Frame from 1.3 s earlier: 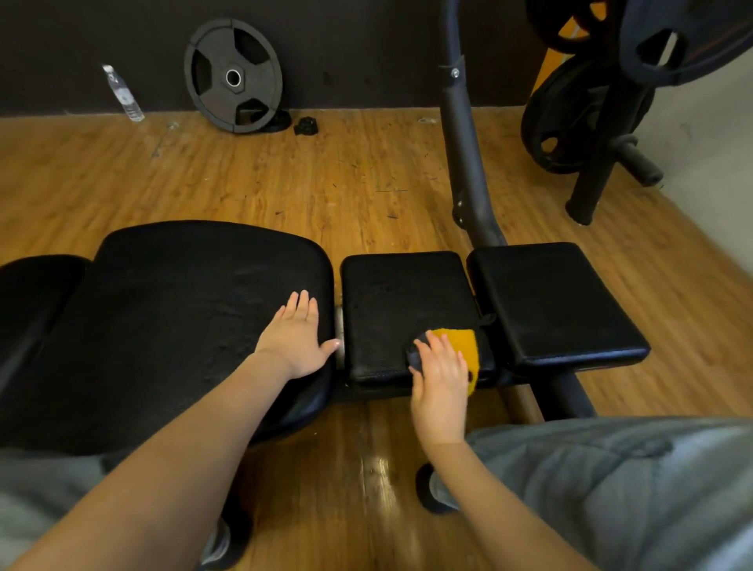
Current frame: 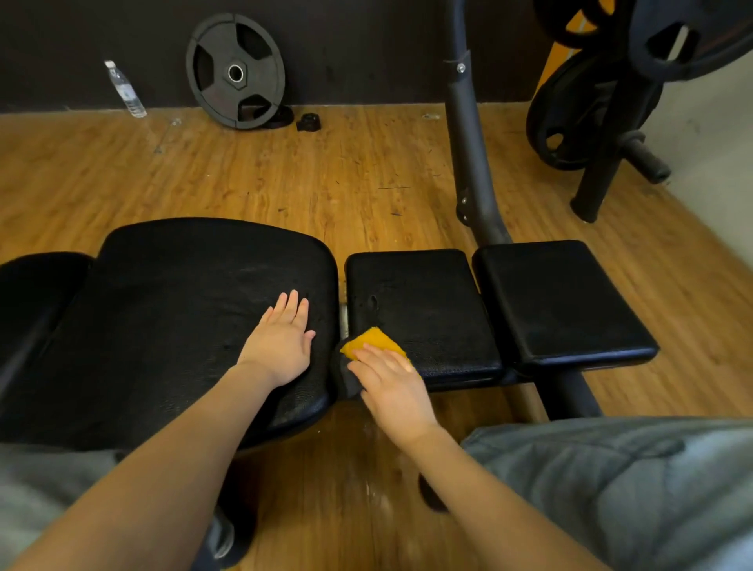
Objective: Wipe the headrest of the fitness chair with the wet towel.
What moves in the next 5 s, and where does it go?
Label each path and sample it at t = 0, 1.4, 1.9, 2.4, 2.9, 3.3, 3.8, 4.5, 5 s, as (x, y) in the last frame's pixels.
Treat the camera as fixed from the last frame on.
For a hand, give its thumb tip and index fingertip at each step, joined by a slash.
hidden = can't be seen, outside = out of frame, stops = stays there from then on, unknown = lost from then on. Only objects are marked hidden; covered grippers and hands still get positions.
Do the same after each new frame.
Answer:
yellow and gray towel: (366, 351) (331, 266) (361, 352) (351, 292) (341, 260) (337, 295) (352, 360) (235, 407) (294, 250)
left hand: (310, 325)/(302, 292) (312, 327)/(268, 278) (312, 328)/(267, 279) (310, 325)/(269, 281) (310, 323)/(270, 281) (288, 339)/(265, 288) (215, 374)/(181, 314) (194, 384)/(160, 326) (227, 286)/(179, 232)
right hand: (367, 396)/(355, 369) (336, 263)/(338, 260) (333, 347)/(334, 318) (342, 289)/(336, 268) (328, 263)/(333, 249) (338, 297)/(335, 284) (341, 366)/(340, 351) (235, 410)/(229, 402) (277, 260)/(293, 236)

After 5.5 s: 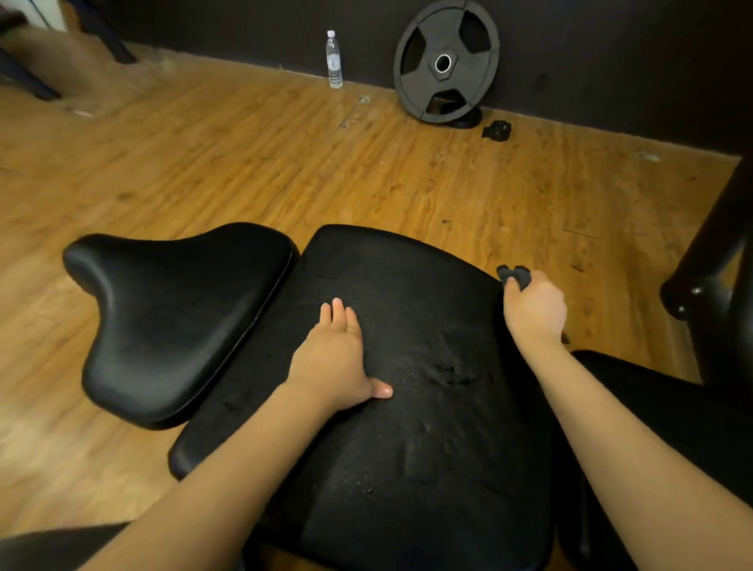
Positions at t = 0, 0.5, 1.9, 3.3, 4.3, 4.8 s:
yellow and gray towel: (515, 278) (342, 217) (391, 223) (425, 234) (328, 214) (543, 297)
right hand: (514, 274)/(521, 280) (348, 219)/(350, 221) (385, 221)/(384, 222) (413, 231)/(423, 249) (323, 212)/(335, 221) (540, 291)/(537, 308)

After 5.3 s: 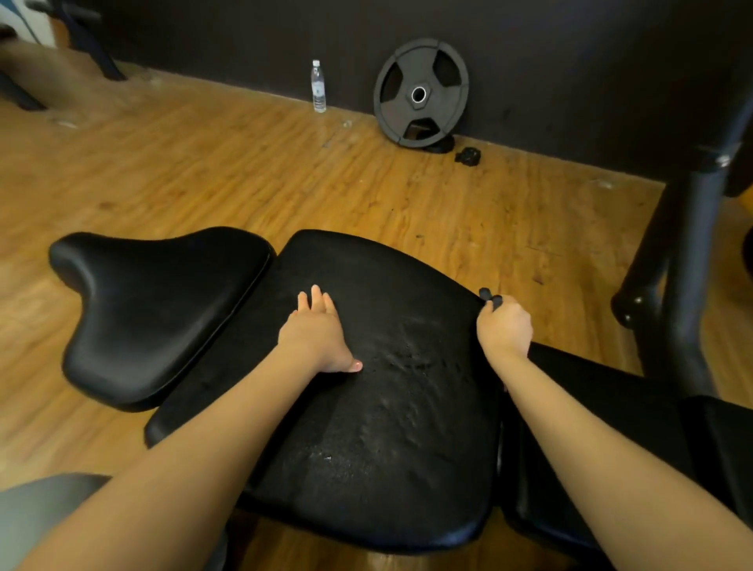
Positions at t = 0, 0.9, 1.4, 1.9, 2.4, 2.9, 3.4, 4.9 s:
yellow and gray towel: (492, 300) (388, 237) (464, 434) (393, 510) (362, 547) (377, 552) (176, 463) (172, 478)
left hand: (360, 364)/(324, 287) (364, 361)/(326, 288) (369, 415)/(363, 376) (371, 494)/(373, 465) (360, 552)/(330, 542) (367, 533)/(358, 534) (167, 455)/(128, 463) (179, 477)/(191, 464)
right hand: (494, 299)/(494, 306) (387, 237)/(393, 249) (461, 445)/(454, 417) (417, 463)/(387, 453) (359, 559)/(378, 522) (424, 532)/(423, 491) (431, 489)/(427, 483) (483, 460)/(468, 453)

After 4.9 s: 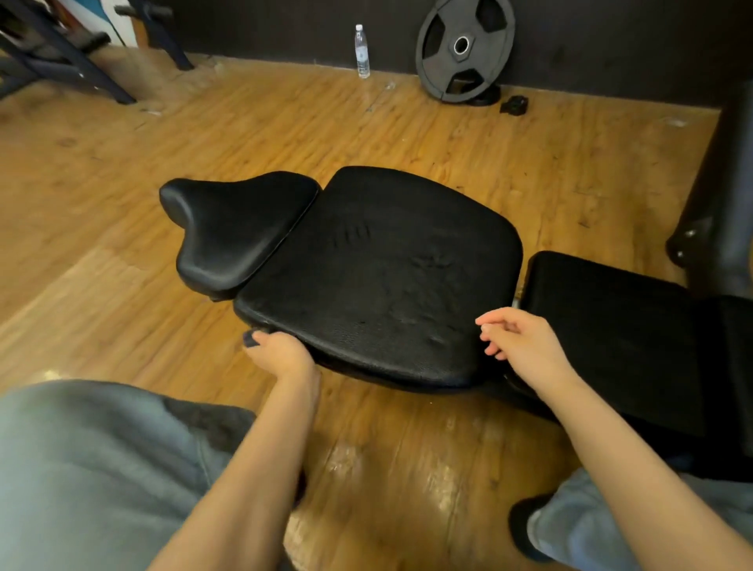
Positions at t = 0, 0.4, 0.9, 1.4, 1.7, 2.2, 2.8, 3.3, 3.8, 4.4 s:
yellow and gray towel: (253, 338) (236, 303) (386, 343) (397, 301) (369, 278) (456, 350) (261, 278) (371, 290) (294, 244) (362, 245)
left hand: (258, 336)/(265, 332) (239, 302)/(236, 296) (424, 393)/(419, 350) (421, 320)/(417, 281) (388, 288)/(369, 256) (466, 384)/(472, 332) (267, 286)/(250, 269) (381, 313)/(381, 277) (297, 251)/(289, 234) (361, 244)/(364, 235)
right hand: (486, 325)/(473, 319) (472, 323)/(459, 319) (500, 316)/(489, 308) (522, 315)/(510, 306) (528, 317)/(516, 308) (521, 310)/(509, 300) (483, 301)/(472, 293) (488, 305)/(476, 298) (480, 294)/(467, 286) (335, 275)/(356, 201)

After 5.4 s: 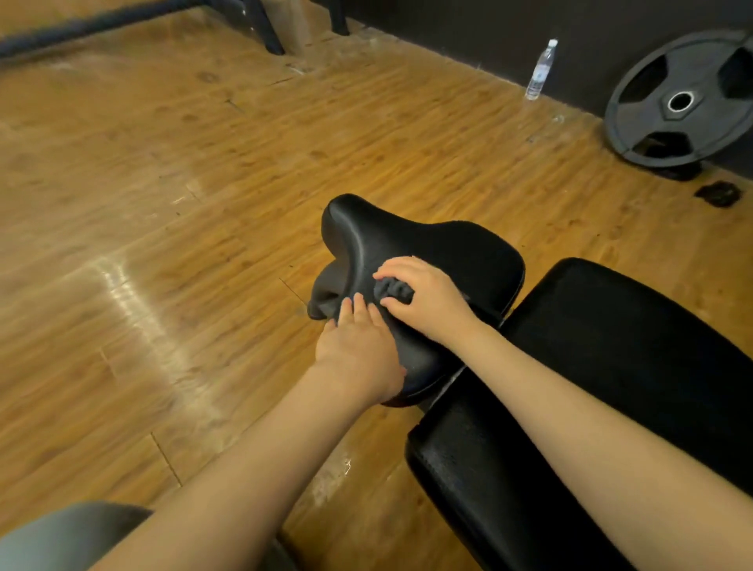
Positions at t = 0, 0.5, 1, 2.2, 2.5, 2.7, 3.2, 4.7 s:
yellow and gray towel: (394, 290) (386, 272) (345, 236) (314, 192) (315, 214) (331, 203) (320, 181) (528, 251)
left hand: (403, 361)/(373, 292) (388, 352)/(372, 279) (391, 360)/(371, 280) (387, 342)/(363, 274) (386, 342)/(361, 275) (384, 344)/(362, 275) (389, 324)/(369, 274) (394, 357)/(365, 274)
right hand: (383, 299)/(376, 274) (382, 275)/(368, 274) (342, 247)/(339, 220) (311, 194)/(304, 170) (309, 227)/(305, 216) (311, 255)/(312, 256) (328, 186)/(332, 184) (523, 241)/(528, 254)

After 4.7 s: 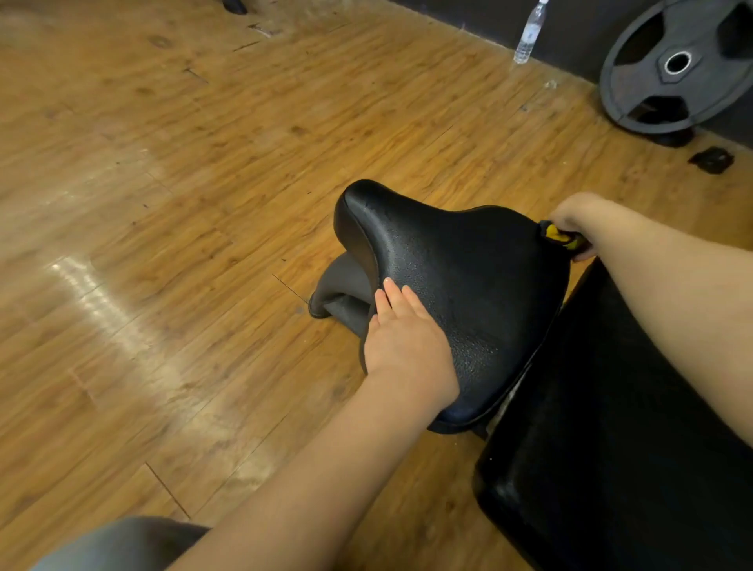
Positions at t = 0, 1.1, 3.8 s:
yellow and gray towel: (565, 237) (326, 192) (437, 432)
left hand: (443, 375)/(400, 278) (442, 371)/(403, 279) (609, 500)/(568, 421)
right hand: (559, 226)/(565, 239) (324, 198)/(323, 192) (445, 427)/(436, 456)

